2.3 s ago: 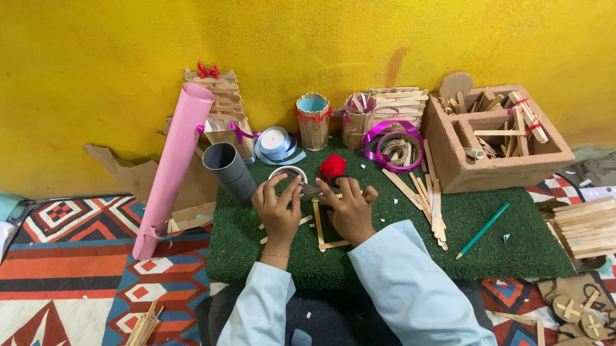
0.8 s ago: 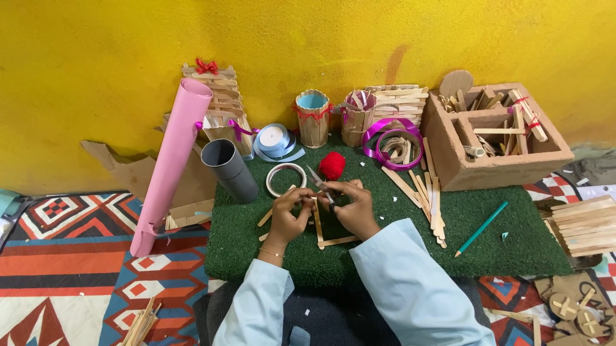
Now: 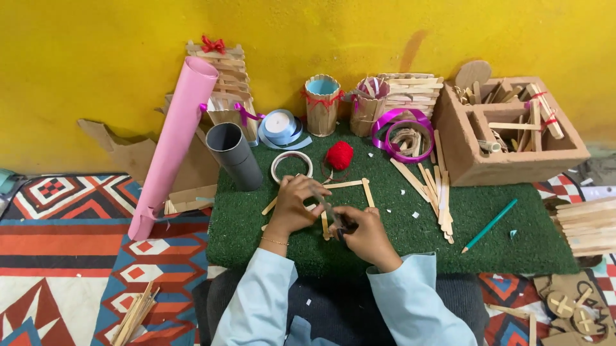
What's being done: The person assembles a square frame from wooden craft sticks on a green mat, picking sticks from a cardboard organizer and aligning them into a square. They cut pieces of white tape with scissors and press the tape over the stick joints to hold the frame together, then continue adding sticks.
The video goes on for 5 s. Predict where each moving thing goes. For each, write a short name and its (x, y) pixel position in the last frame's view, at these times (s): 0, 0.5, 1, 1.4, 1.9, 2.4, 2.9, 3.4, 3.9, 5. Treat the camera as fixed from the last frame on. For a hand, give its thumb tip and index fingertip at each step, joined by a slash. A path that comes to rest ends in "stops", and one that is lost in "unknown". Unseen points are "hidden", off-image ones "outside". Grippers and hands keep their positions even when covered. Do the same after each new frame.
black-handled scissors: (330, 212) (322, 216) (364, 228) (397, 227) (359, 215) (348, 217) (344, 216) (406, 207) (397, 208) (404, 211)
square craft stick frame: (346, 207) (346, 207) (346, 207) (356, 211) (360, 198) (357, 200) (357, 200) (354, 197) (323, 171) (360, 151)
left hand: (327, 207)/(330, 196) (330, 210)/(328, 200) (334, 224)/(334, 210) (331, 244)/(340, 225) (346, 236)/(339, 222) (344, 234)/(340, 221) (340, 229)/(335, 222) (342, 227)/(341, 221) (333, 193)/(335, 195) (339, 183)/(328, 177)
right hand: (332, 232)/(332, 211) (332, 236)/(329, 215) (352, 238)/(361, 220) (378, 227)/(392, 209) (350, 229)/(361, 215) (354, 242)/(355, 219) (358, 245)/(355, 220) (387, 222)/(424, 198) (406, 232)/(405, 223) (364, 193)/(360, 192)

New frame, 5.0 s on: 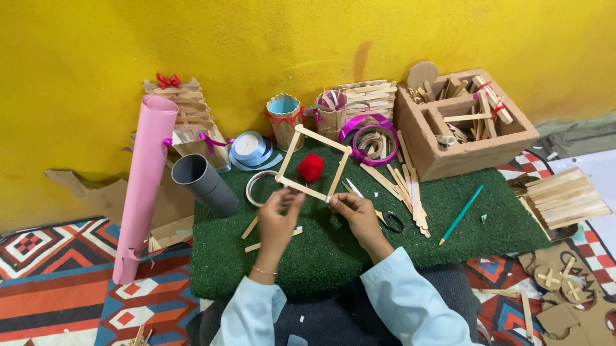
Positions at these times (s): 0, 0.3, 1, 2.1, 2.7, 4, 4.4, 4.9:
square craft stick frame: (314, 163) (308, 171) (314, 175) (321, 180) (312, 176) (317, 175) (318, 187) (316, 202)
wooden craft stick: (273, 239) (273, 239) (273, 239) (273, 239) (273, 239) (273, 239) (272, 243) (258, 232)
left hand: (305, 195)/(296, 191) (317, 199)/(316, 197) (317, 203)/(318, 208) (319, 207)/(316, 218) (315, 203)/(313, 215) (304, 199)/(313, 203) (275, 228)/(276, 220) (265, 231)/(261, 227)
right hand: (333, 200)/(330, 199) (325, 207)/(324, 206) (325, 213)/(325, 206) (323, 218)/(325, 215) (325, 213)/(326, 210) (346, 197)/(351, 182) (339, 201)/(352, 183) (337, 209)/(335, 201)

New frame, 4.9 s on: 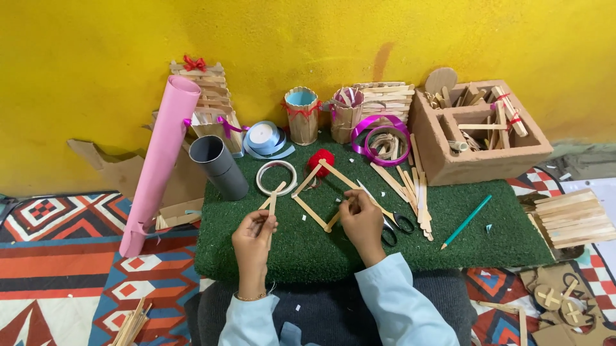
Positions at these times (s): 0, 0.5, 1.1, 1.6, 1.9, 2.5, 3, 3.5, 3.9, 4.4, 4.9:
square craft stick frame: (326, 195) (324, 194) (340, 187) (354, 191) (356, 193) (362, 198) (363, 198) (361, 194) (354, 193) (351, 194) (344, 198)
wooden craft stick: (271, 213) (265, 204) (295, 214) (307, 221) (308, 221) (309, 222) (310, 221) (310, 221) (307, 221) (304, 220) (296, 212)
left hand: (274, 217)/(271, 213) (275, 204)/(278, 194) (302, 200)/(309, 200) (318, 205)/(322, 205) (320, 209)/(322, 208) (323, 211)/(326, 209) (324, 211)/(328, 212) (325, 211)/(328, 210) (322, 208)/(325, 209) (317, 205)/(320, 204) (304, 200)/(311, 198)
right hand: (346, 204)/(345, 196) (339, 202)/(346, 188) (349, 188)/(356, 181) (329, 208)/(325, 204) (329, 210)/(325, 207) (325, 215)/(329, 213) (328, 212)/(330, 218) (334, 207)/(334, 210) (328, 210)/(327, 208) (342, 202)/(341, 201) (371, 192)/(368, 183)

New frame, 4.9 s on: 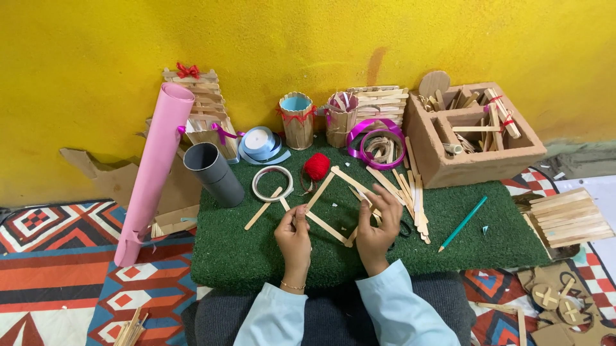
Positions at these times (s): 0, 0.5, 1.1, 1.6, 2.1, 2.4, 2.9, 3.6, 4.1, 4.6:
square craft stick frame: (342, 206) (331, 204) (328, 201) (326, 207) (326, 208) (326, 209) (326, 210) (313, 203) (317, 197) (322, 212)
wooden craft stick: (294, 219) (281, 223) (302, 222) (304, 221) (304, 221) (303, 222) (302, 222) (293, 221) (297, 219) (307, 224)
left hand: (301, 208)/(308, 206) (271, 211)/(253, 202) (294, 210)/(293, 208) (299, 209)/(295, 209) (299, 208)/(294, 211) (299, 208)/(294, 213) (299, 206)/(294, 209) (285, 210)/(287, 210) (290, 216)/(291, 216) (280, 222)/(278, 216)
right hand: (368, 199)/(365, 190) (361, 199)/(372, 185) (359, 201)/(370, 183) (355, 205)/(366, 186) (356, 205)/(364, 187) (356, 206)/(363, 188) (356, 207)/(362, 190) (354, 208)/(360, 186) (322, 235)/(325, 234) (333, 225)/(329, 227)

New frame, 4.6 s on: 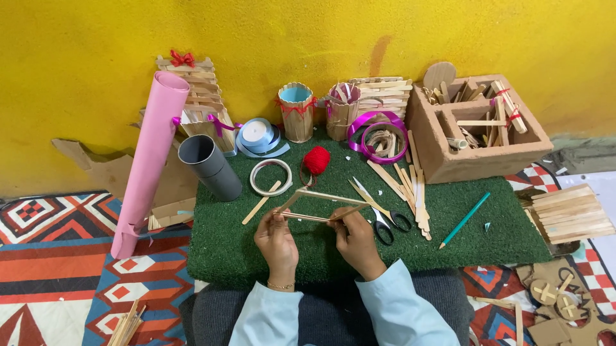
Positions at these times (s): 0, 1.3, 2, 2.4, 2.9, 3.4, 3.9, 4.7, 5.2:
square craft stick frame: (321, 206) (310, 207) (313, 187) (311, 198) (316, 229) (322, 202) (318, 191) (325, 223) (325, 223)
wooden craft stick: (305, 217) (303, 217) (309, 211) (311, 208) (319, 199) (342, 181) hidden hidden hidden
left hand: (278, 216)/(276, 210) (270, 215)/(269, 209) (277, 208)/(277, 210) (276, 208)/(277, 204) (272, 206)/(285, 192) (272, 208)/(291, 197) (275, 207)/(278, 193) (301, 206)/(308, 207) (298, 200)/(307, 201)
right hand: (332, 219)/(328, 221) (334, 222)/(336, 222) (338, 214)/(337, 219) (339, 216)/(341, 209) (357, 207)/(352, 198) (359, 201)/(363, 199) (349, 208)/(353, 198) (342, 208)/(347, 186) (314, 195)/(315, 195)

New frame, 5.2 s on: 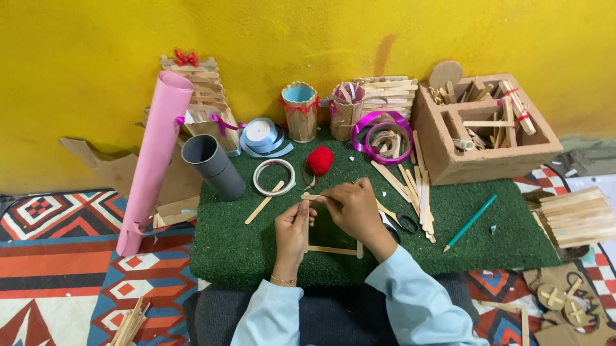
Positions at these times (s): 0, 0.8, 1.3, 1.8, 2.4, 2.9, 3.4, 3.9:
square craft stick frame: (332, 225) (333, 224) (333, 225) (333, 225) (332, 225) (333, 226) (324, 206) (320, 204)
left hand: (305, 202)/(314, 203) (306, 201)/(317, 203) (307, 202)/(316, 202) (305, 202)/(315, 202) (304, 202)/(311, 198) (307, 206)/(312, 202) (293, 197)/(299, 196) (292, 195)/(295, 195)
right hand: (321, 197)/(322, 197) (321, 196)/(323, 199) (320, 196)/(322, 198) (319, 196)/(321, 198) (318, 197)/(320, 199) (319, 199)/(320, 201) (329, 202)/(339, 167) (339, 190)/(336, 186)

